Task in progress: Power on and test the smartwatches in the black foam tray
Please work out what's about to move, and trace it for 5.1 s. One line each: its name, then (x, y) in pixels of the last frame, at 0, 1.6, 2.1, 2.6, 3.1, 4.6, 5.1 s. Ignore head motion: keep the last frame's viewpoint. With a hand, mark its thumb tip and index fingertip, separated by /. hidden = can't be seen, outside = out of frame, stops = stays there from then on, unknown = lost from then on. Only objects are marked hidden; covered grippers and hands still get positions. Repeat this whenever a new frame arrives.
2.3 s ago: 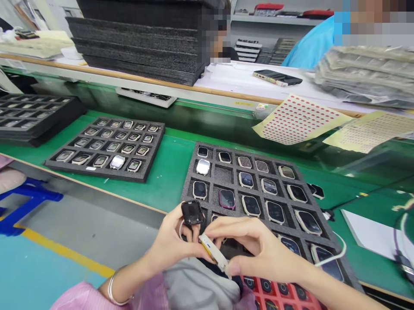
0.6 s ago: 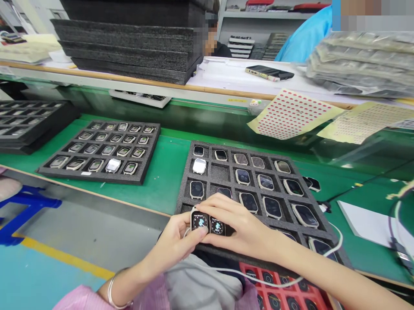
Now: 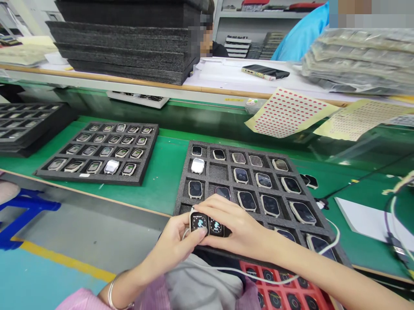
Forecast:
black watch charger with white cable: hidden hidden (175, 216) (396, 236) (380, 244) stops
black foam tray of watches: (251, 200) (251, 200) (251, 200) (246, 209) (246, 200) (265, 186) (265, 186)
silver smartwatch: (199, 224) (199, 222) (193, 214) (193, 214) (193, 214) (220, 188) (213, 199)
silver smartwatch: (217, 227) (217, 227) (217, 227) (217, 227) (217, 227) (254, 197) (247, 200)
left hand: (208, 226)/(206, 231) (206, 239)/(204, 226) (191, 254)/(183, 212) (193, 242)/(177, 202) (190, 230)/(175, 199) (224, 182)/(223, 181) (231, 202)/(221, 180)
right hand: (202, 238)/(193, 213) (199, 240)/(194, 213) (200, 272)/(184, 234) (407, 236)/(390, 229) (314, 271)/(319, 238) (256, 191)/(244, 178) (253, 198)/(243, 183)

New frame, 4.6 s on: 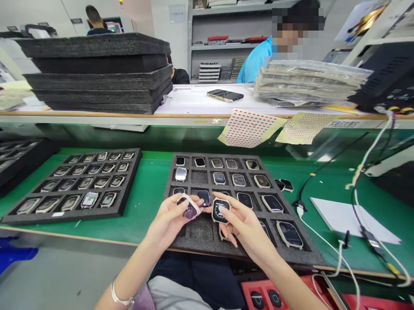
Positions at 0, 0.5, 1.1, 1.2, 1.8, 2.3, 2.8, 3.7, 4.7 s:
silver smartwatch: (188, 208) (188, 219) (188, 224) (188, 223) (188, 226) (187, 225) (186, 225) (193, 220) (177, 220)
silver smartwatch: (221, 211) (215, 215) (214, 222) (214, 222) (215, 222) (216, 223) (216, 222) (218, 219) (199, 223)
left hand: (190, 201)/(191, 199) (202, 219)/(194, 197) (198, 226)/(198, 209) (198, 225)/(198, 207) (197, 228)/(198, 212) (196, 229)/(198, 214) (195, 226)/(196, 213) (192, 219)/(200, 202) (179, 218)/(183, 201)
right hand: (220, 205)/(213, 192) (218, 213)/(212, 198) (216, 221)/(208, 206) (216, 222)/(209, 206) (218, 223)/(210, 205) (218, 224)/(210, 208) (219, 223)/(210, 209) (222, 217)/(214, 200) (202, 237)/(193, 213)

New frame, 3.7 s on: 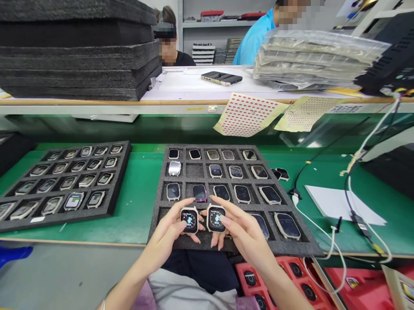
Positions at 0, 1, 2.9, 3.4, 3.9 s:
silver smartwatch: (189, 220) (172, 222) hidden hidden (166, 228)
silver smartwatch: (216, 219) (196, 221) hidden hidden (194, 230)
silver smartwatch: (259, 226) (259, 226) (270, 259) (282, 247) (290, 248)
left hand: (188, 219)/(196, 199) (172, 221)/(177, 199) unknown
right hand: (221, 216)/(211, 196) (199, 235)/(189, 211) (246, 258)/(248, 239) (270, 255)/(252, 218) (292, 248)/(267, 213)

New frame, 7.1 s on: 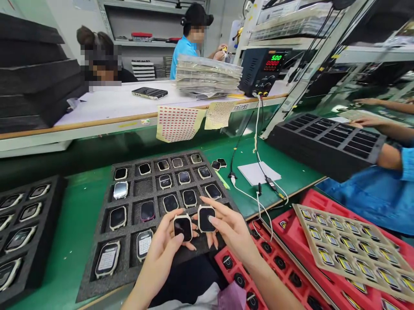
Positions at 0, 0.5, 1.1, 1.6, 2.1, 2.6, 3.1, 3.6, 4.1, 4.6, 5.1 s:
silver smartwatch: (182, 228) (178, 231) (179, 233) (180, 235) (180, 235) (179, 236) (178, 235) (180, 227) (181, 229) (171, 227) (175, 228)
silver smartwatch: (206, 219) (204, 217) (204, 220) (204, 223) (205, 225) (205, 225) (205, 225) (204, 217) (209, 221) (202, 220) (198, 228)
left hand: (183, 229)/(183, 210) (188, 231)/(184, 212) (187, 235)/(184, 213) (187, 237)/(187, 216) (187, 239)/(187, 218) (187, 236)/(186, 216) (186, 235)/(185, 215) (178, 226)/(180, 207) (180, 228)/(182, 209) (174, 225)/(171, 206) (186, 230)/(177, 208)
right hand: (209, 216)/(202, 196) (207, 219)/(199, 204) (205, 225)/(196, 204) (206, 228)/(195, 208) (206, 230)/(196, 210) (207, 228)/(198, 209) (207, 229)/(197, 210) (212, 212)/(198, 201) (209, 216)/(199, 198) (197, 239)/(192, 199) (223, 214)/(218, 207)

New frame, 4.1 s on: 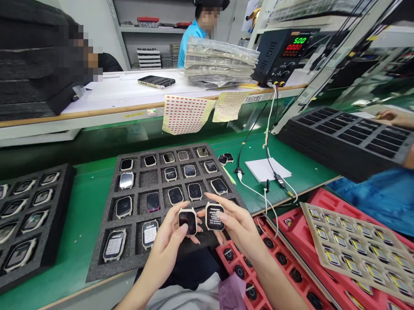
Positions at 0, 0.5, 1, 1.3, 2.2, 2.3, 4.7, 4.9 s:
silver smartwatch: (188, 222) (177, 220) (181, 222) (182, 227) (184, 226) (184, 225) (191, 239) (190, 227)
silver smartwatch: (215, 216) (208, 215) (205, 222) stops
silver smartwatch: hidden hidden (230, 214) (234, 216) (218, 214) (217, 213) (265, 244) (246, 221)
left hand: (186, 221)/(188, 203) (180, 218)/(178, 199) (192, 223)/(183, 201) (192, 225)/(188, 206) (193, 225)/(188, 203) (193, 225)/(188, 203) (203, 232)/(190, 212) (196, 223)/(185, 203)
right hand: (217, 211)/(207, 193) (204, 233)/(199, 193) (230, 209)/(225, 203) (225, 211)/(224, 204) (226, 211)/(212, 195) (226, 213)/(213, 195) (240, 225)/(218, 204) (235, 211)/(215, 193)

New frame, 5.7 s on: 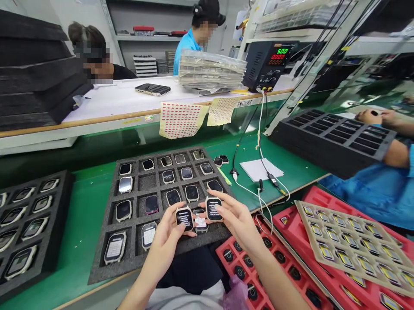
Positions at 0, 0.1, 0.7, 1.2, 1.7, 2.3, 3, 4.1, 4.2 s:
silver smartwatch: (184, 219) (185, 218) (187, 219) (186, 221) (191, 225) (173, 232) stops
silver smartwatch: (214, 208) (214, 208) (225, 210) stops
silver smartwatch: (215, 187) (215, 187) (215, 187) (215, 185) (214, 184) (205, 164) (206, 173) (188, 176) (187, 176)
silver smartwatch: (123, 210) (123, 210) (123, 210) (123, 210) (123, 210) (131, 205) (130, 199) (147, 190) (147, 190)
left hand: (184, 219)/(184, 202) (185, 219)/(185, 203) (190, 219)/(189, 204) (188, 217)/(189, 206) (191, 231)/(187, 204) (128, 200)/(125, 208) (126, 197)/(129, 196) (151, 191)/(152, 176) (151, 190)/(151, 175)
right hand: (216, 205)/(208, 190) (214, 206)/(208, 191) (228, 223)/(217, 202) (215, 189)/(211, 184) (209, 183)/(210, 177) (208, 159)/(203, 153) (208, 168)/(200, 161) (187, 173)/(179, 163) (185, 173)/(178, 164)

